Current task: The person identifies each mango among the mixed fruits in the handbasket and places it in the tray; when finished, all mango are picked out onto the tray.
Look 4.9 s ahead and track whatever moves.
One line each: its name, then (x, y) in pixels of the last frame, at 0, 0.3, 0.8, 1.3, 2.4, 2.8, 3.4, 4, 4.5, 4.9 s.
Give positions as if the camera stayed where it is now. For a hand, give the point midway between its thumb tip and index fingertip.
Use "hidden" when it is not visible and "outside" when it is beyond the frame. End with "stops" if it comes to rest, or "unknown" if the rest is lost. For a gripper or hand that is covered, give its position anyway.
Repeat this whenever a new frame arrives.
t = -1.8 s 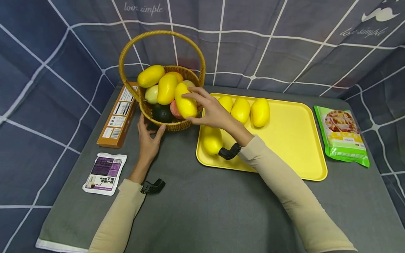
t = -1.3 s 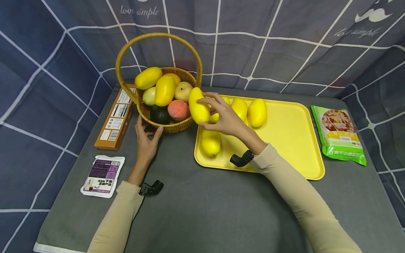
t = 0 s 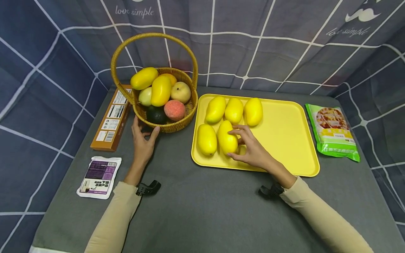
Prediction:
right hand: (227, 145) (229, 146) (228, 145) (228, 146) (210, 122) (193, 107) (175, 96) (155, 87) (150, 90) (151, 94)

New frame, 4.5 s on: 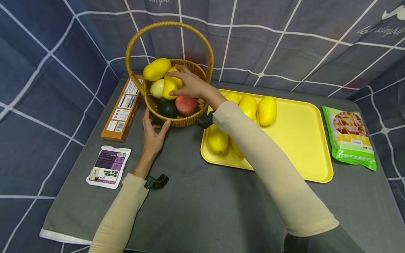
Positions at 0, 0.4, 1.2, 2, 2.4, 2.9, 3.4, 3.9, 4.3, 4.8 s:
yellow mango: (172, 84) (172, 83) (174, 82) (189, 89) (203, 95) (214, 97) (231, 103) (253, 104) (268, 107) (287, 106)
right hand: (164, 83) (164, 87) (165, 85) (181, 95) (196, 101) (208, 105) (226, 110) (247, 109) (262, 110) (282, 108)

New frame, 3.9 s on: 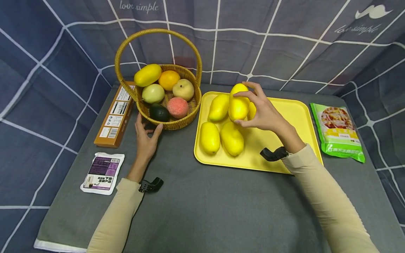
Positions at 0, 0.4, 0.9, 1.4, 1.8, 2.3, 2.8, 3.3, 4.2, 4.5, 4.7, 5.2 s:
yellow mango: (239, 103) (254, 105) (273, 104) (279, 110) (280, 112) (277, 112) stops
right hand: (235, 109) (250, 109) (269, 106) (277, 111) (277, 113) (273, 112) (272, 112) (272, 108) (222, 104) (205, 102) (196, 99) (177, 91)

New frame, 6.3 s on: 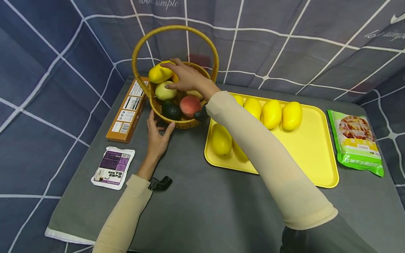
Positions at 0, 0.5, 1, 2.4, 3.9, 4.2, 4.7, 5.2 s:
yellow mango: (161, 72) (160, 73) (160, 74) (180, 82) (229, 108) (239, 113) (258, 123) (269, 134)
right hand: (159, 74) (154, 72) (152, 73) (172, 87) (226, 119) (236, 123) (255, 132) (267, 143)

